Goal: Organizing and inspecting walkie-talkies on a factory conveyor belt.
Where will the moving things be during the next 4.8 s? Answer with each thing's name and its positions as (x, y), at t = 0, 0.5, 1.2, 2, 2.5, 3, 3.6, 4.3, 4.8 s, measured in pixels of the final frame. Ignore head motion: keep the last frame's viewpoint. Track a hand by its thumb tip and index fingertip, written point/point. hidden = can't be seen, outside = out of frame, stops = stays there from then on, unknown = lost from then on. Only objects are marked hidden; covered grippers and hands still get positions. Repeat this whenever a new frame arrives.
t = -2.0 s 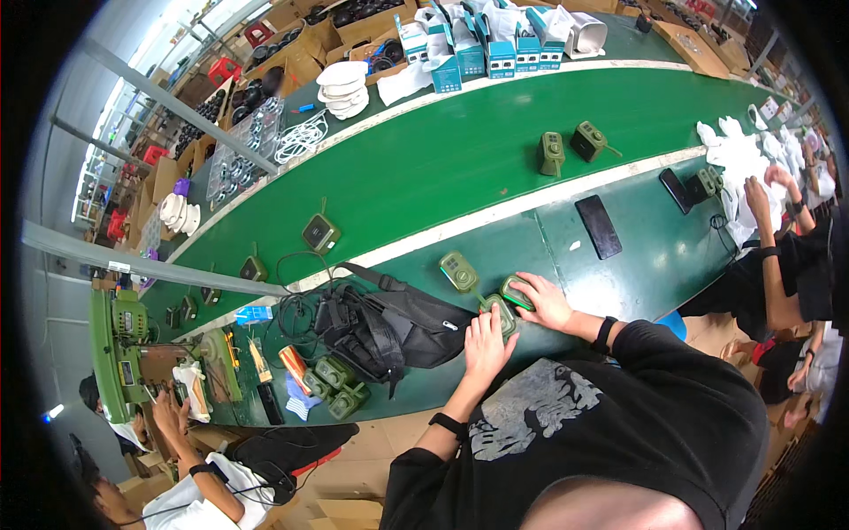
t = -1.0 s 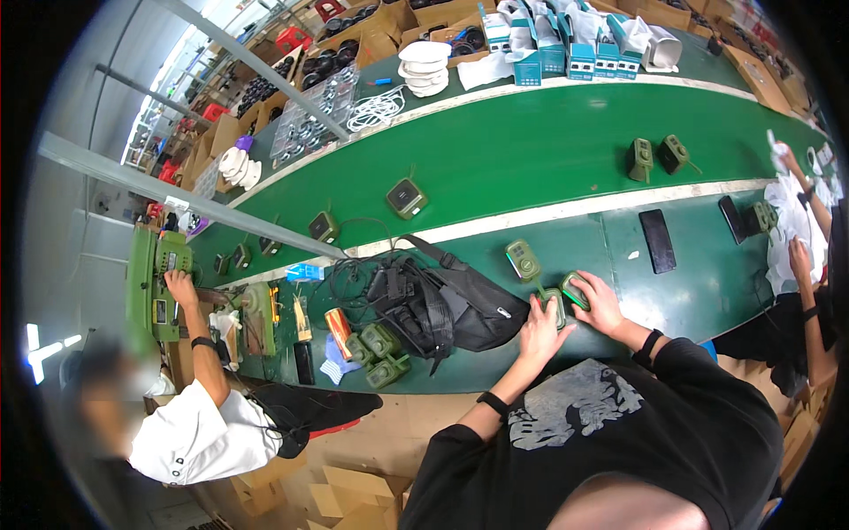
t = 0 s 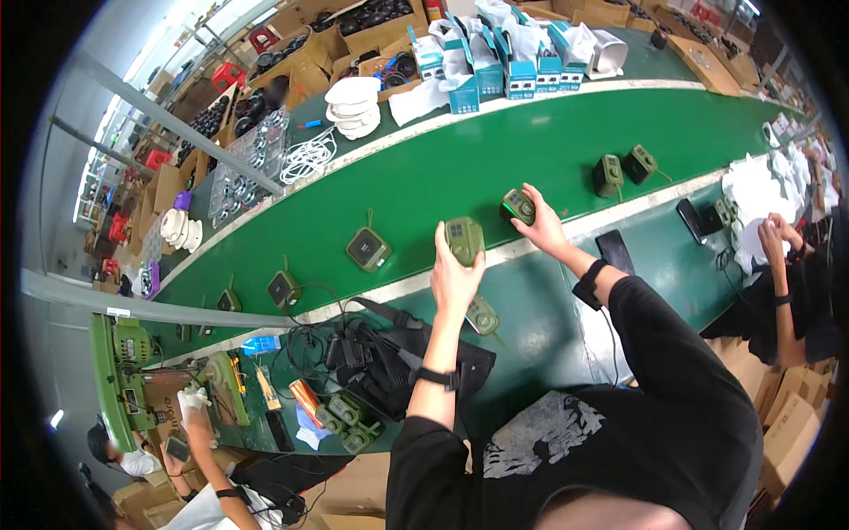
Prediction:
olive green walkie-talkie: (463, 241) (531, 197) stops
olive green walkie-talkie: (519, 208) (593, 176) stops
olive green walkie-talkie: (482, 315) (482, 315) (520, 303) (528, 297) (528, 297) (529, 298) hidden hidden (505, 286)
olive green walkie-talkie: (367, 249) (374, 223) (459, 289) (487, 316) (489, 313) (488, 313) (487, 313) (490, 299) (486, 290)
left hand: (479, 255)/(436, 222) (414, 214)/(374, 214) (476, 307)/(446, 278) (495, 329)/(475, 298) (490, 330)/(477, 295) (491, 328)/(478, 294) (492, 329)/(479, 295) (494, 320)/(483, 285) (492, 312)/(480, 277)
right hand: (512, 223)/(524, 184) (497, 262)/(494, 231) (527, 322)/(516, 281) (526, 318)/(527, 279) stops

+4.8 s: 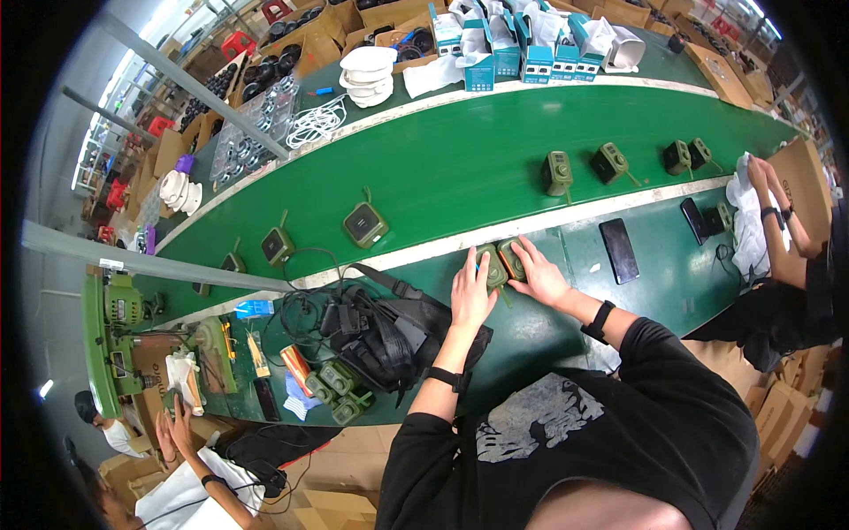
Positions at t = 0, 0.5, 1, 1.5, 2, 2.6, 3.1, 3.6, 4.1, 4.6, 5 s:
olive green walkie-talkie: (512, 260) (497, 236) (481, 234) (492, 213) (504, 188) (590, 189) stops
olive green walkie-talkie: (365, 224) (365, 224) (369, 195) (412, 253) (431, 304) (450, 301) (470, 289) (477, 287) stops
left hand: (493, 289)/(485, 253) (484, 275)/(453, 234) (411, 204)/(369, 206) (465, 285)/(431, 264) (465, 315)/(440, 285) (462, 307)/(447, 272) (471, 299)/(462, 261) (477, 299)/(472, 260) stops
right hand: (512, 285)/(515, 244) (516, 283)/(519, 242) (518, 286)/(521, 245) (530, 252)/(525, 214) (518, 200)/(519, 167) (495, 272)/(492, 241) (495, 287)/(488, 246) (506, 288)/(499, 247) stops

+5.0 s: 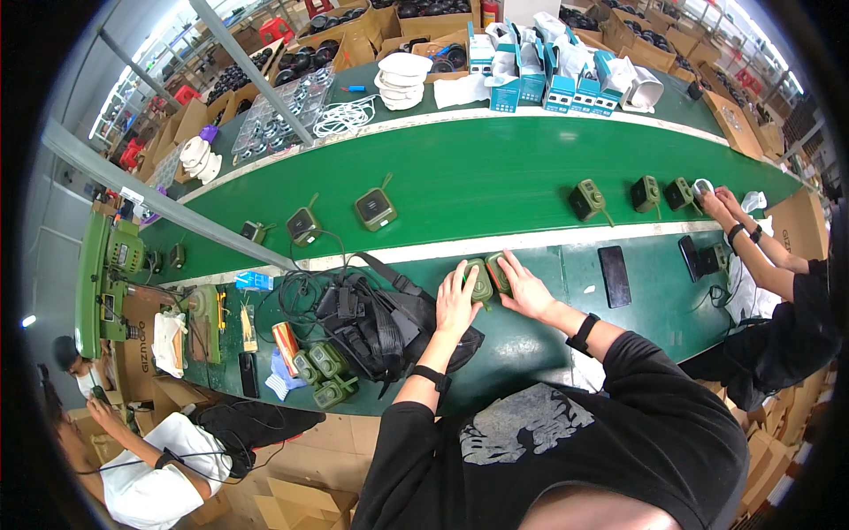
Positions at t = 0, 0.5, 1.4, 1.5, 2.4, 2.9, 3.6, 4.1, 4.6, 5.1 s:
olive green walkie-talkie: (500, 273) (501, 272) (499, 273) (500, 273) (505, 271) (532, 249) (538, 222) (564, 182) stops
olive green walkie-talkie: (478, 281) (478, 280) (479, 279) (479, 279) (483, 278) (515, 275) stops
olive green walkie-talkie: (375, 209) (375, 209) (375, 209) (375, 209) (375, 209) (375, 209) (466, 169) (480, 211) (490, 252) (497, 291)
left hand: (476, 305)/(475, 266) (476, 306)/(475, 268) (476, 308)/(476, 269) (476, 309)/(476, 269) (479, 311)/(477, 273) (508, 309)/(513, 269) (454, 222)/(431, 182) (466, 295)/(458, 260) (480, 306)/(457, 268) (487, 319)/(468, 283)
right hand: (504, 299)/(502, 258) (503, 299)/(502, 259) (502, 302)/(502, 261) (502, 302)/(502, 261) (509, 300)/(504, 264) (533, 279)/(531, 242) (540, 248)/(549, 206) (494, 274)/(491, 233) (477, 312)/(478, 278) (512, 303)/(522, 264)

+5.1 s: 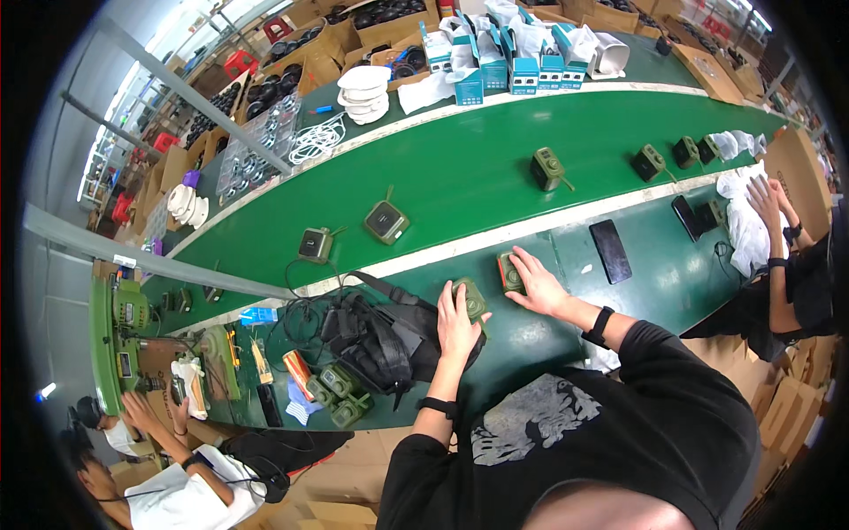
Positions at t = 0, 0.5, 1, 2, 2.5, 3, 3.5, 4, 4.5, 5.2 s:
olive green walkie-talkie: (511, 272) (510, 271) (509, 270) (508, 271) (509, 272) (509, 270) (528, 166) (555, 160) stops
olive green walkie-talkie: (470, 299) (475, 289) hidden hidden (475, 288) (476, 287) (482, 274) stops
olive green walkie-talkie: (386, 221) (386, 221) (386, 221) (386, 221) (386, 221) (386, 221) (386, 221) (458, 192) (519, 235) (531, 260)
right hand: (509, 296)/(512, 256) (511, 293)/(511, 255) (511, 294)/(512, 255) (510, 295)/(511, 256) (511, 296)/(512, 256) (510, 295)/(511, 256) (519, 175)/(529, 149) (473, 225)/(465, 168) (524, 266)/(526, 230) (527, 281)/(526, 255)

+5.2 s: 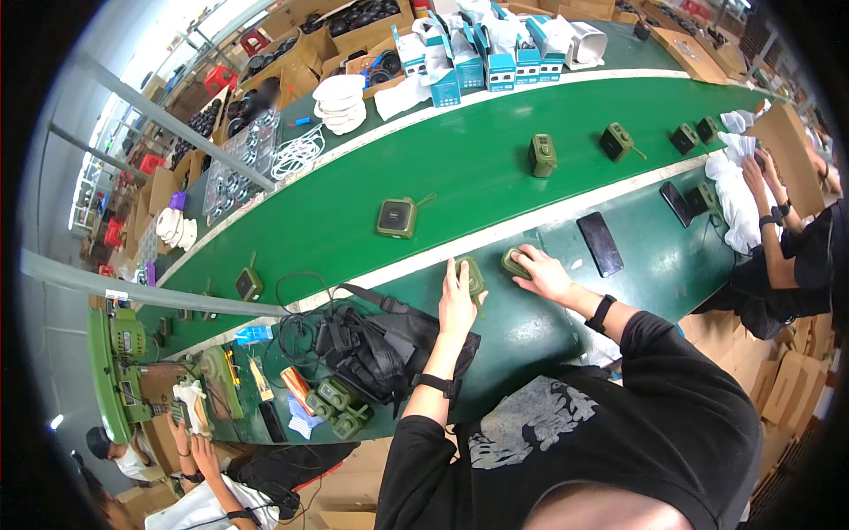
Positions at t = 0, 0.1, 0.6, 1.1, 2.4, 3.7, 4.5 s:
olive green walkie-talkie: (397, 217) (397, 217) (397, 217) (397, 217) (439, 293) (447, 296) (449, 296)
right hand: (517, 281)/(515, 255) (517, 280)/(514, 254) (516, 280)/(512, 255) (517, 283)/(513, 258) (518, 281)/(514, 256) (474, 300)/(473, 260) (474, 302)/(468, 263)

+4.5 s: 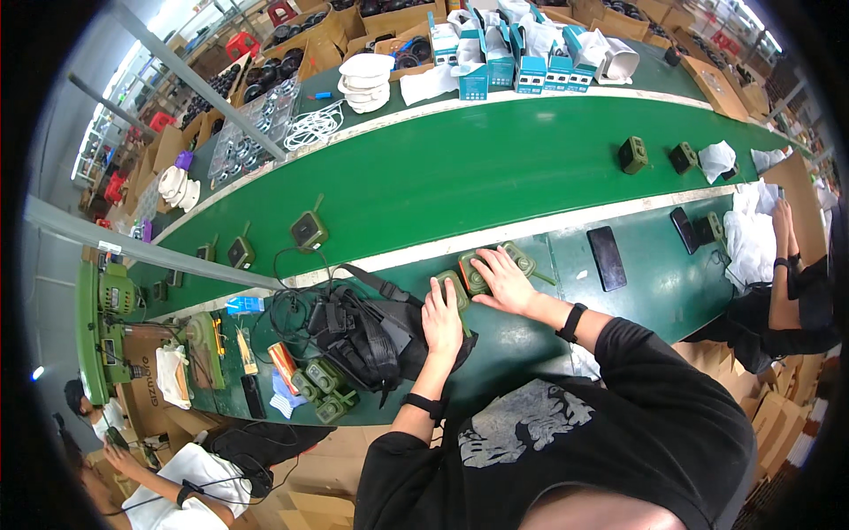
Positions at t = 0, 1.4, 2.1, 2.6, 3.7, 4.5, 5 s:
olive green walkie-talkie: (475, 272) (474, 272) (461, 233) (485, 181) (525, 171) stops
olive green walkie-talkie: (452, 290) (451, 291) (450, 292) (450, 291) (466, 273) stops
olive green walkie-talkie: (309, 231) (309, 231) (309, 231) (309, 231) (380, 186) (426, 284) (436, 299)
left hand: (453, 311)/(445, 279) (452, 311)/(445, 280) (450, 313)/(447, 281) (450, 310)/(449, 280) (403, 217)/(365, 197) (450, 313)/(433, 280) (452, 305)/(437, 270)
right hand: (475, 299)/(474, 259) (476, 299)/(474, 260) (468, 256)/(456, 208) (486, 206)/(494, 168) (517, 292)/(511, 254) (516, 286)/(511, 249) (512, 284)/(510, 247)

